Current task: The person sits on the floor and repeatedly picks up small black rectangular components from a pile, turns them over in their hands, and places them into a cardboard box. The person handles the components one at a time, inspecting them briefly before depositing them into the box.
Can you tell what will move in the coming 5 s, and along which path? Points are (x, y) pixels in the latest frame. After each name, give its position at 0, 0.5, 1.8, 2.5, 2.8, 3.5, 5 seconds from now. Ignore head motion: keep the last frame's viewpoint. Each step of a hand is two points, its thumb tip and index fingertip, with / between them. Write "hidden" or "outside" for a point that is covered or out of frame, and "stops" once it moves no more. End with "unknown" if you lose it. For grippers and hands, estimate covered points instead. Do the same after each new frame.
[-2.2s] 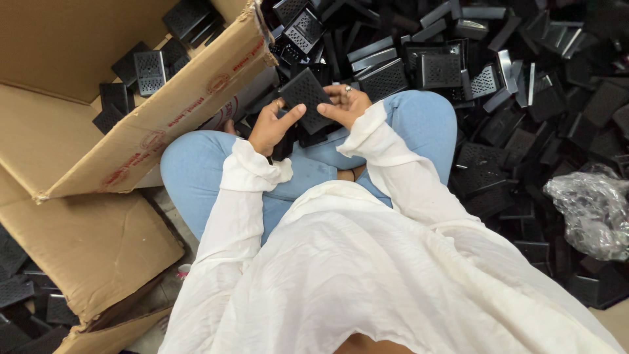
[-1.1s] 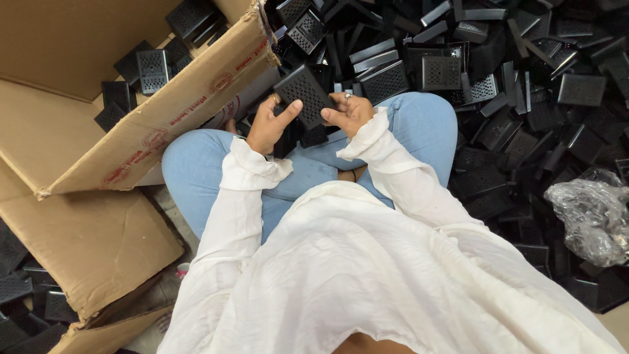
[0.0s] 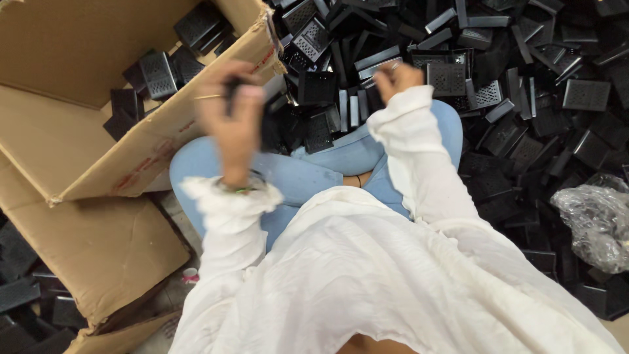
black perforated plastic case: hidden (295, 131) (289, 125) (297, 116) (297, 116) (285, 117) hidden
left hand: (248, 96)/(235, 81) (299, 101)/(298, 96) (279, 89)/(286, 91) (250, 89)/(278, 79) (264, 97)/(284, 87) (271, 98)/(273, 86) (285, 103)/(296, 89)
right hand: (377, 75)/(380, 66) (356, 46)/(368, 29) (389, 53)/(391, 44) (299, 137)/(301, 110) (295, 139)/(296, 113) (310, 125)/(300, 111) (318, 126)/(322, 113)

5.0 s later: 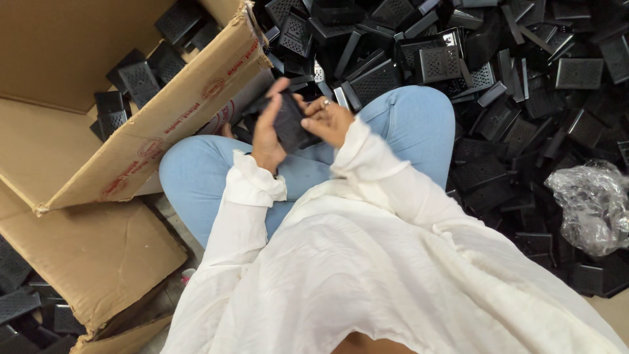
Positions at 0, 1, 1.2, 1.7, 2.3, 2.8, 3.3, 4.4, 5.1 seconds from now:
black perforated plastic case: (291, 122) (293, 100) (297, 100) (289, 113) (281, 115) (130, 43) hidden hidden hidden
black perforated plastic case: hidden hidden hidden hidden hidden hidden (293, 118) (273, 121) (280, 133)
left hand: (273, 98)/(283, 83) (288, 103)/(290, 98) (266, 92)/(281, 89) (260, 96)/(274, 81) (273, 99)/(273, 80) (156, 25)/(118, 18) (301, 115)/(279, 93) (259, 103)/(257, 88) (271, 97)/(278, 98)
right hand: (308, 119)/(312, 107) (295, 127)/(306, 102) (298, 124)/(307, 98) (292, 139)/(295, 111) (304, 119)/(295, 113) (368, 82)/(364, 51) (305, 133)/(310, 115) (362, 42)/(374, 18) (314, 90)/(314, 67)

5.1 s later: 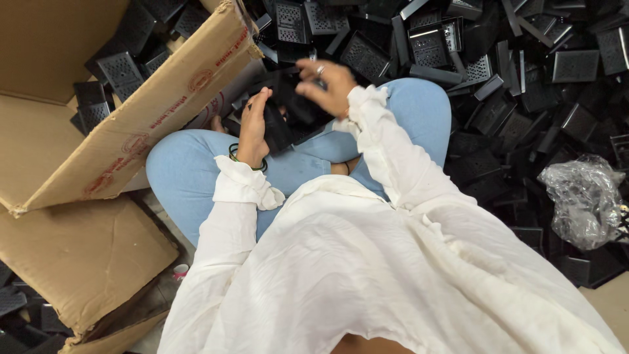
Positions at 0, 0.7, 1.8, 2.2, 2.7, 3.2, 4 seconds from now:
black perforated plastic case: (274, 126) (271, 125) (286, 112) (262, 116) (270, 115) (288, 87) (283, 98)
left hand: (264, 89)/(272, 91) (258, 91)/(260, 88) (279, 72)/(283, 74) (255, 82)/(259, 76) (264, 79)/(265, 73) (282, 82)/(285, 83) (274, 84)/(273, 67)
right hand: (309, 83)/(309, 59) (378, 18)/outside (368, 20)/(370, 15) (377, 93)/(383, 85) (365, 78)/(369, 54) (296, 98)/(303, 68) (281, 122)/(285, 91)

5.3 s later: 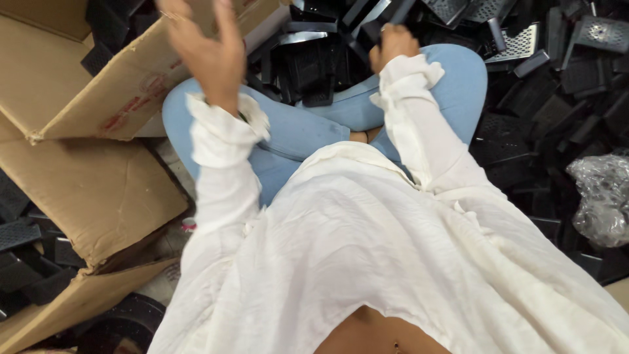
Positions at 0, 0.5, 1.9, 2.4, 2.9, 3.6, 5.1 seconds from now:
black perforated plastic case: hidden (301, 86) (241, 58) (243, 58) (234, 59) (226, 61) (296, 104)
left hand: (216, 3)/outside (293, 55)/(312, 44) (207, 28)/(226, 13) (209, 28)/(227, 10) (194, 28)/(219, 7) (191, 27)/(212, 13) (291, 64)/(309, 65)
right hand: (372, 50)/(384, 36) (318, 48)/(315, 34) (328, 60)/(330, 43) (325, 28)/(319, 22) (327, 46)/(335, 31) (265, 54)/(271, 40) unknown

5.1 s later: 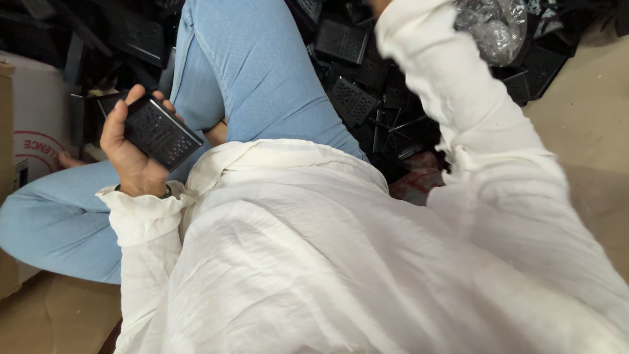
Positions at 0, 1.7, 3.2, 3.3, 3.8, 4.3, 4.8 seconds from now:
black perforated plastic case: (160, 133) (187, 141) (182, 106) (189, 101) hidden hidden hidden
black perforated plastic case: hidden (316, 63) (184, 105) (191, 101) hidden hidden hidden
left hand: (118, 104)/(137, 89) (162, 112)/(174, 99) (150, 96)/(143, 54) (165, 94)/(160, 60) outside (168, 59)/(168, 49) (186, 87)/(186, 81)

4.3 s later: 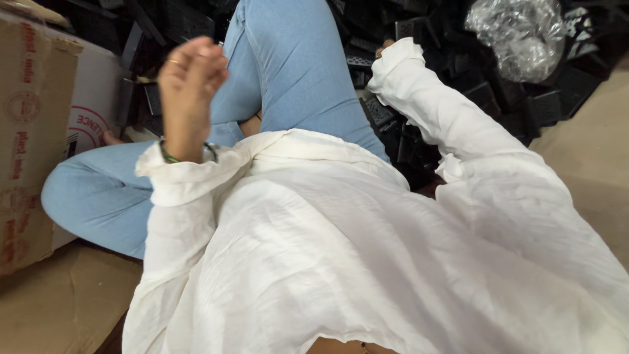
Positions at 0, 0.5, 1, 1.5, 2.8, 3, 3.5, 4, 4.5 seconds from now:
black perforated plastic case: hidden hidden outside (169, 87) (178, 80) (178, 84) (160, 72) hidden hidden
black perforated plastic case: hidden hidden hidden hidden hidden hidden hidden (214, 18) (138, 92)
left hand: (204, 52)/(205, 43) (216, 80)/(216, 75) (227, 82)/(226, 78) (119, 82)/(167, 50) (134, 88)/(148, 54) (151, 81)/(149, 59) (159, 66)/(149, 63) (9, 81)/outside (126, 77)/(103, 68)
right hand: (377, 96)/(384, 78) (344, 37)/(345, 12) (333, 1)/outside (182, 95)/(183, 82) (185, 106)/(176, 70) (185, 111)/(179, 74) (200, 70)/(197, 60) (228, 6)/(232, 0) (248, 3)/outside

